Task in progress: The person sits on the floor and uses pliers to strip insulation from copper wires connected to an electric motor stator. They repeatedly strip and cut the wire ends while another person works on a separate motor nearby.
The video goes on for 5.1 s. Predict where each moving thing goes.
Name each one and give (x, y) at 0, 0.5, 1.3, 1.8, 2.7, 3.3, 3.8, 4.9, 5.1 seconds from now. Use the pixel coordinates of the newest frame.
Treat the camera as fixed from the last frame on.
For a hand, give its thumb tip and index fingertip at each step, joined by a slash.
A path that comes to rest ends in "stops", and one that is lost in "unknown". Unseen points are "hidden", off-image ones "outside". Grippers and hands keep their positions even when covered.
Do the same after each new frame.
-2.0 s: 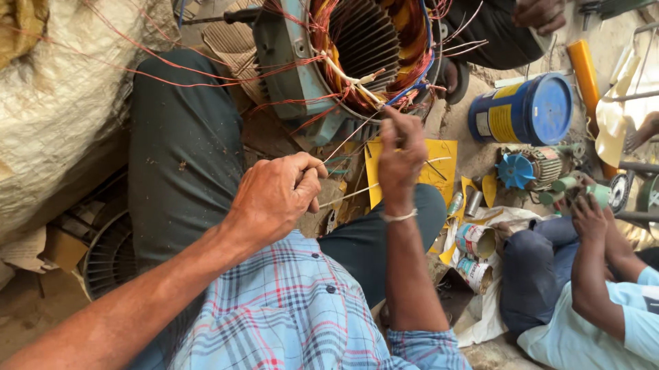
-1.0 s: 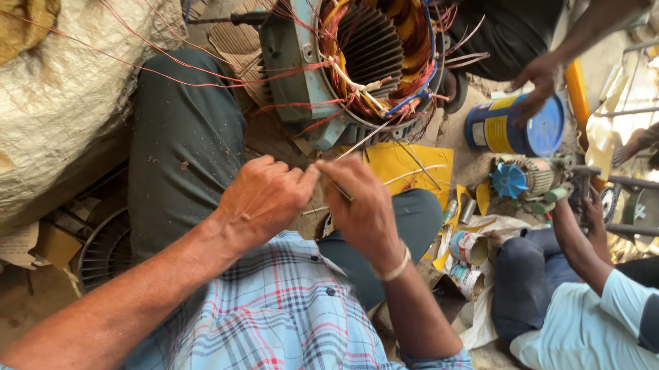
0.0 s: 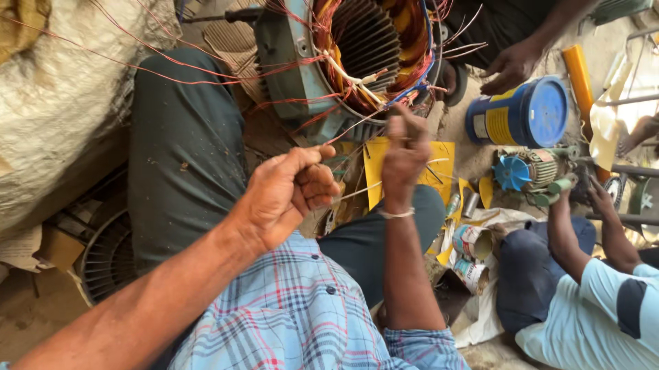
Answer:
flat dark metal scraper blade: (408, 123) (378, 137) (409, 124) (330, 167) (416, 175) (427, 173) hidden (401, 158) (380, 196)
bunch of scraped copper lead wires: (352, 128) (338, 143) (346, 155) (360, 137) (367, 152) (376, 149) (366, 160) (361, 164) (363, 155)
left hand: (314, 154)/(329, 155) (313, 165)/(327, 173) (297, 192)/(300, 185) (307, 184)/(305, 172) (338, 105)/(344, 71) (371, 170)/(383, 180) (378, 238)/(369, 239) (358, 218)/(355, 210) (348, 205)/(344, 196)
right hand: (396, 121)/(396, 109) (370, 132)/(370, 137) (383, 116)/(384, 115) (348, 155)/(348, 158) (408, 172)/(400, 162) (414, 167)/(413, 155) (412, 139)/(408, 127) (383, 153)/(381, 138) (365, 186)/(360, 174)

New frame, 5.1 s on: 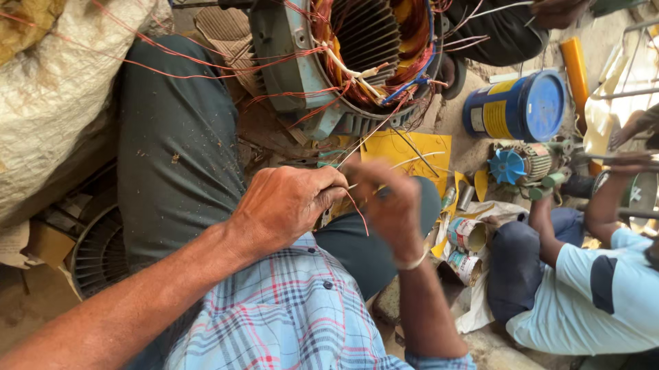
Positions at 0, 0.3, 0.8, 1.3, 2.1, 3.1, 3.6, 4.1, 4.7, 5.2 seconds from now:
flat dark metal scraper blade: (377, 187) (356, 190) (346, 187) (357, 173) (434, 152) (427, 140) (395, 171) (412, 158) (407, 119) (398, 131)
bunch of scraped copper lead wires: (359, 145) (359, 137) (354, 119) (350, 133) (366, 153) (365, 153) (356, 147) (354, 141) (352, 157) (346, 141)
left hand: (345, 196)/(341, 187) (337, 170)/(339, 171) (284, 128)/(297, 130) (310, 147)/(321, 151) (329, 207)/(339, 205) (335, 210)/(337, 213) (324, 186)/(339, 195) (308, 165)/(326, 172) (329, 210)/(324, 207) (307, 161)/(316, 160)
right hand: (362, 177)/(357, 165) (354, 170)/(351, 157) (334, 167)/(328, 157) (341, 172)/(337, 155) (418, 148)/(419, 133) (410, 136)/(407, 126) (374, 164)/(369, 152) (392, 154)/(385, 142) (388, 119)/(388, 108) (382, 124)/(375, 118)

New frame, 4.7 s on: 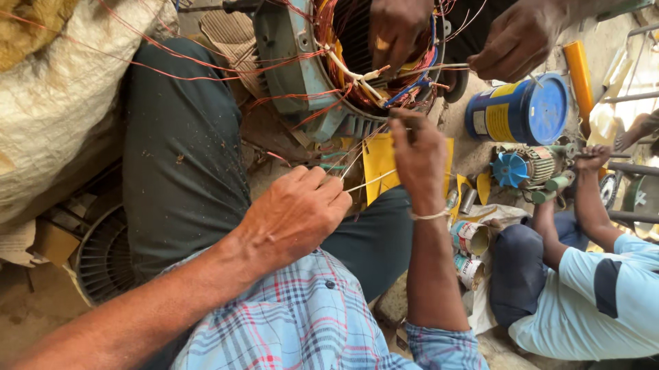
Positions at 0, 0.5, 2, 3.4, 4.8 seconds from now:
flat dark metal scraper blade: (409, 121) (400, 133) hidden hidden hidden
bunch of scraped copper lead wires: (355, 159) (352, 144) (397, 116) hidden (378, 127)
left hand: (332, 211)/(327, 208) (311, 162)/(320, 161) (391, 126)/(382, 120) unknown
right hand: (391, 122)/(390, 111) (384, 127)/(378, 121) (361, 163)/(349, 151) (449, 231)/(447, 226) (352, 235)/(356, 230)

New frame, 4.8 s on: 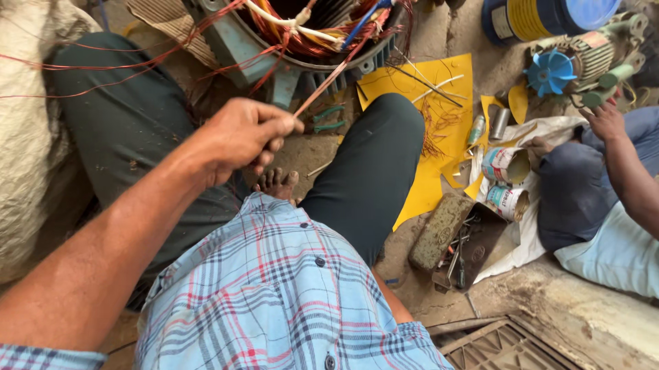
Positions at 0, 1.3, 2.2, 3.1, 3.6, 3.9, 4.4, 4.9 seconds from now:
red-handled pliers: hidden (297, 180) (284, 171) hidden hidden hidden hidden (265, 164)
bunch of scraped copper lead wires: (320, 89) (284, 107) (289, 102) (313, 112) (296, 113) (296, 111) (290, 109) (293, 115)
left hand: (291, 122)/(302, 130) (250, 158)/(260, 152) (238, 171)/(240, 161) (250, 134)/(266, 138) (291, 176)/(298, 174) (302, 186)/(309, 177) (293, 184)/(300, 182) (264, 119)/(264, 120)
right hand: (361, 205)/(365, 199) (312, 213)/(308, 196) (283, 204)/(288, 194) (284, 162)/(287, 153) (280, 199)/(278, 176) (291, 201)/(291, 176) (282, 204)/(273, 185) (412, 175)/(402, 174)

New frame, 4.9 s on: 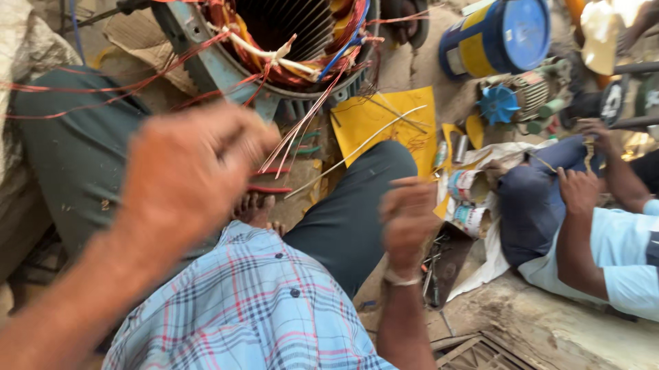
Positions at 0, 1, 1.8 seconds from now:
left hand: (262, 143)/(260, 143) (287, 84)/(290, 75) (284, 89)/(288, 82)
right hand: (401, 191)/(391, 190) (426, 183)/(422, 177) (314, 165)/(316, 142)

